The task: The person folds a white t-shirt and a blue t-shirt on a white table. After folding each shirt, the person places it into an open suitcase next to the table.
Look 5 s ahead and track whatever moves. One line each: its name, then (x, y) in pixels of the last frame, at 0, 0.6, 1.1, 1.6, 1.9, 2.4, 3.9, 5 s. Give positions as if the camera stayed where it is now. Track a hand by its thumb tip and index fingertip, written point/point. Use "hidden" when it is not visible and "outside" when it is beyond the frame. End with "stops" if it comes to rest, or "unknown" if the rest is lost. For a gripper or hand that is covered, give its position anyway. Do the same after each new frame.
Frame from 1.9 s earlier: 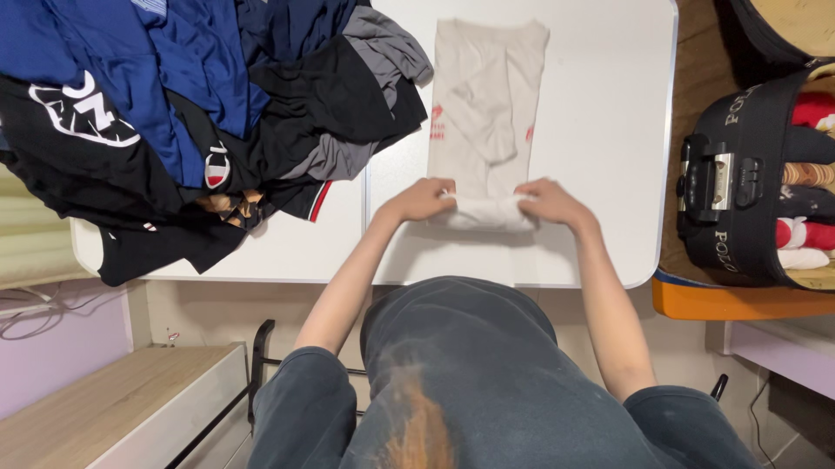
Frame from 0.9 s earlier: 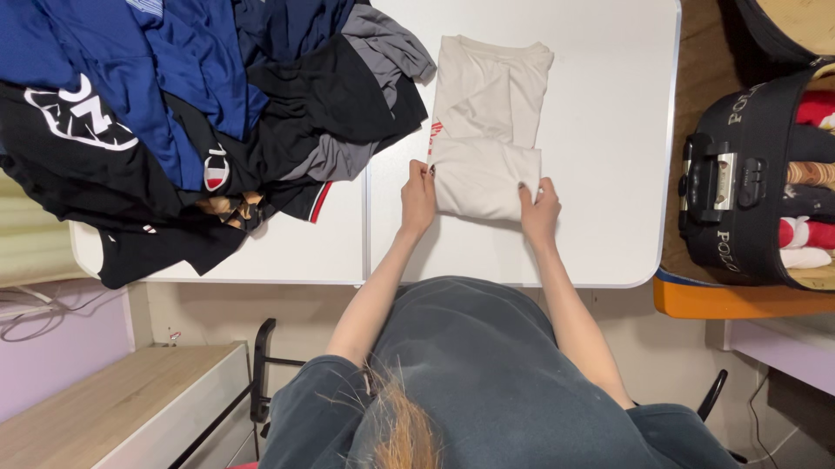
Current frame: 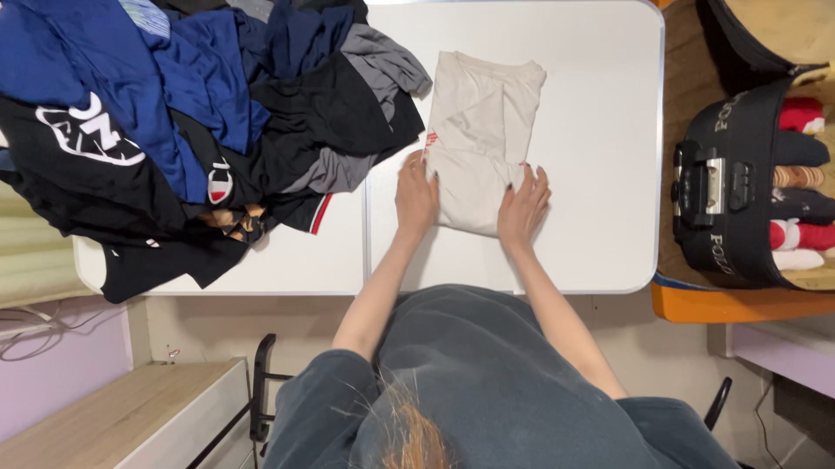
white t-shirt: (481, 143) (474, 145) (474, 171) (469, 170) (466, 177) (468, 170) (465, 179) (457, 170)
left hand: (436, 178)/(424, 153) (432, 230)/(444, 197) (430, 144)/(427, 160) (425, 165)/(422, 163) (417, 168)/(418, 160) (451, 197)/(451, 172) (419, 167)/(392, 140) (422, 196)/(420, 158)
right hand: (506, 189)/(522, 166) (498, 242)/(497, 209) (522, 142)/(517, 147) (508, 159)/(516, 163) (512, 163)/(518, 164) (480, 194)/(484, 159) (512, 161)/(519, 152) (473, 206)/(481, 166)

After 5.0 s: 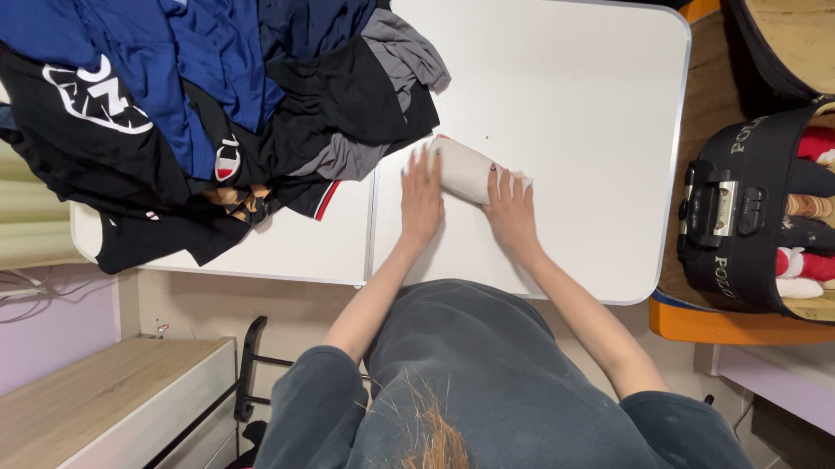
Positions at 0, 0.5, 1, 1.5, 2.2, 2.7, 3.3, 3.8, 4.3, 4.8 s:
white t-shirt: (470, 171) (454, 168) (442, 200) (432, 212) (442, 224) (477, 216) (777, 258) outside outside outside
left hand: (432, 194)/(434, 155) (460, 196)/(436, 177) (441, 212)/(457, 187) (407, 231)/(412, 188) (409, 223)/(421, 197) (437, 216)/(434, 191) (650, 237)/(674, 203) (818, 270)/outside outside outside
right hand: (482, 209)/(495, 169) (440, 234)/(452, 209) (477, 222)/(463, 177) (472, 232)/(463, 190) (467, 240)/(468, 210) (490, 224)/(494, 196) (722, 241)/(752, 218) outside outside outside

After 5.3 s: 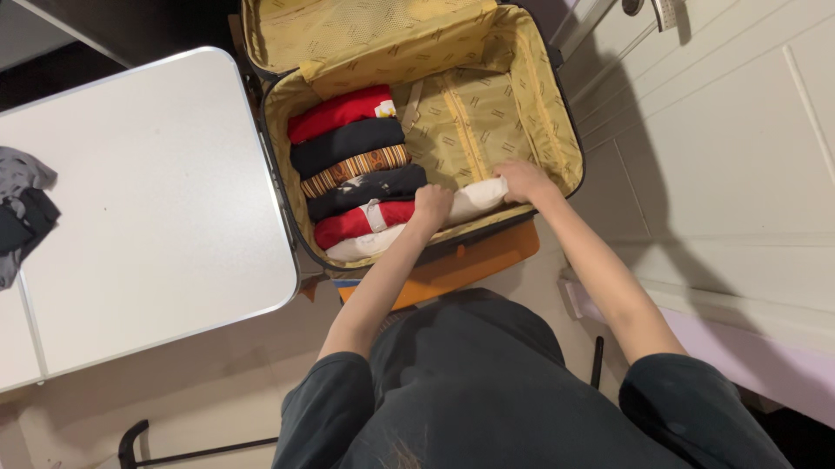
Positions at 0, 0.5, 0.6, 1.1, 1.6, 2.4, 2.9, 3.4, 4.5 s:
white t-shirt: (479, 198) (481, 199) (483, 201) (470, 198) (470, 201) (467, 207) (462, 209) (359, 262) hidden
left hand: (444, 196)/(445, 199) (450, 215)/(451, 203) (454, 214)/(456, 196) (455, 223)/(451, 195) (442, 222)/(454, 187) (442, 219)/(450, 199) (444, 212)/(450, 205) (210, 262)/(209, 246) outside
right hand: (508, 200)/(497, 179) (506, 200)/(494, 190) (503, 201)/(494, 190) (494, 201)/(488, 182) (491, 202)/(486, 178) (485, 209)/(486, 182) (476, 187)/(465, 171) (223, 250)/(212, 239) (17, 300)/(15, 294)

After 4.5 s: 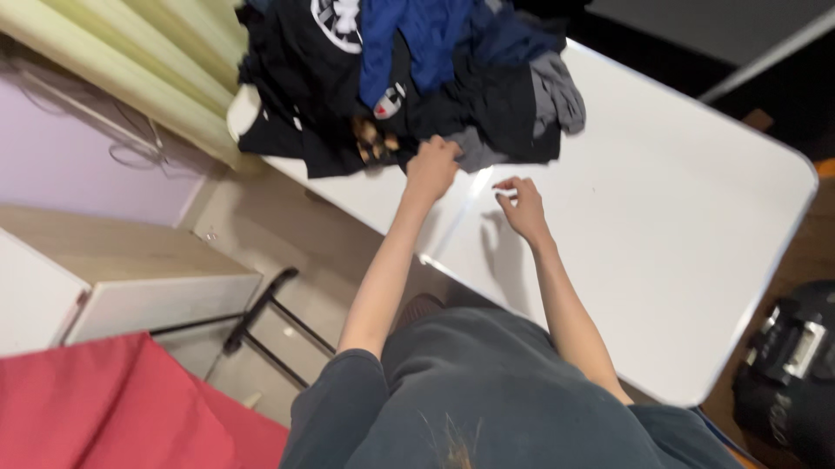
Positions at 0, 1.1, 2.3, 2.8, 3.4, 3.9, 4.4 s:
blue t-shirt: (411, 36) outside (544, 162) (613, 146) (583, 171) (598, 194) (657, 81)
left hand: (455, 167)/(456, 155) (434, 65)/(445, 27) (564, 168)/(576, 144) (535, 129)/(545, 115) (538, 114)/(554, 102) (529, 136)/(539, 125) (530, 94)/(558, 71)
right hand: (500, 201)/(499, 193) (480, 113)/(479, 103) (560, 202)/(571, 165) (645, 143)/(662, 138) (648, 224)/(649, 209) (665, 249)/(668, 231) (713, 202)/(735, 174)

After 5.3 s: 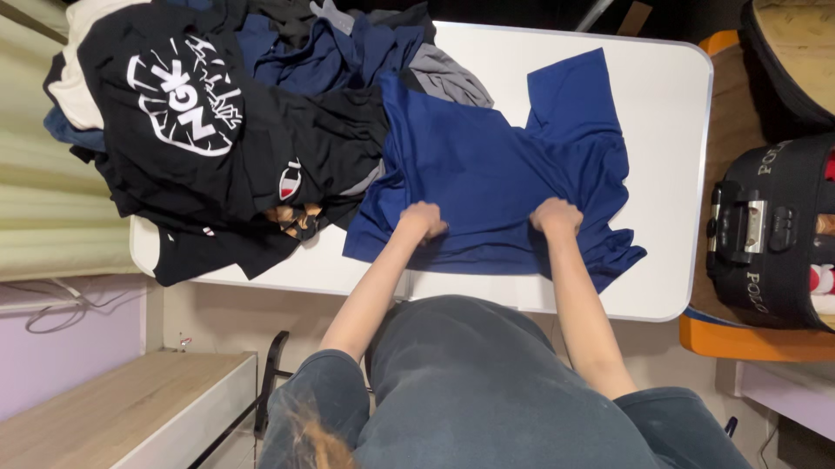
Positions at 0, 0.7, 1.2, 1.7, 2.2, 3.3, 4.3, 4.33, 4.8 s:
blue t-shirt: (496, 182) (496, 186) (486, 183) (478, 154) (482, 148) (477, 137) (498, 142) (493, 145) (496, 150)
left hand: (444, 221)/(433, 215) (424, 134)/(419, 118) (386, 134)/(379, 116) (376, 50)/(355, 19) (431, 182)/(422, 130) (570, 155)/(575, 140) (582, 170)/(590, 134) (572, 175)/(577, 140) (486, 218)/(475, 185)
right hand: (534, 212)/(557, 203) (525, 143)/(550, 126) (560, 131)/(573, 138) (558, 85)/(568, 66) (517, 197)/(550, 176) (601, 201)/(618, 188) (583, 207)/(605, 183) (582, 209)/(607, 187) (527, 235)/(551, 203)

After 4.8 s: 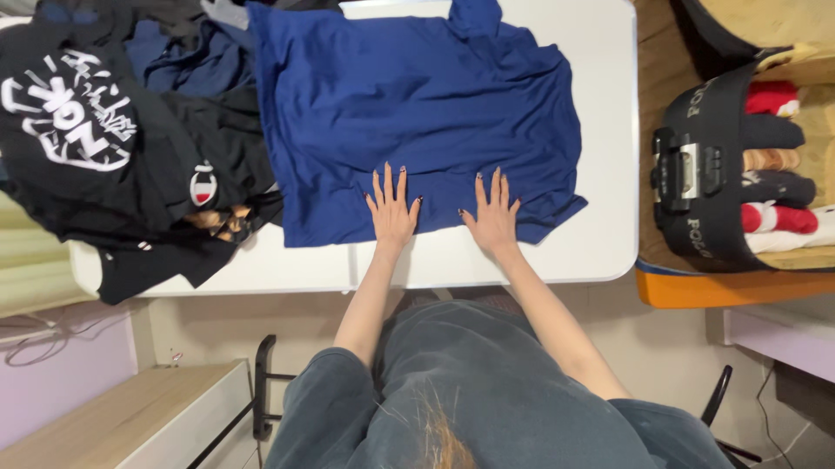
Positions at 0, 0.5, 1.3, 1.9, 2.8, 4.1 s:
blue t-shirt: (417, 128) (419, 137) (420, 143) (408, 135) (409, 128) (407, 105)
left hand: (419, 198)/(402, 166) (437, 226)/(444, 210) (503, 250)/(513, 229) (489, 186)/(485, 186) (492, 188)/(493, 184) (459, 154)/(448, 146)
right hand: (464, 210)/(483, 175) (485, 229)/(491, 215) (529, 220)/(526, 220) (513, 221)/(524, 198) (518, 210)/(522, 201) (548, 142)/(550, 142)

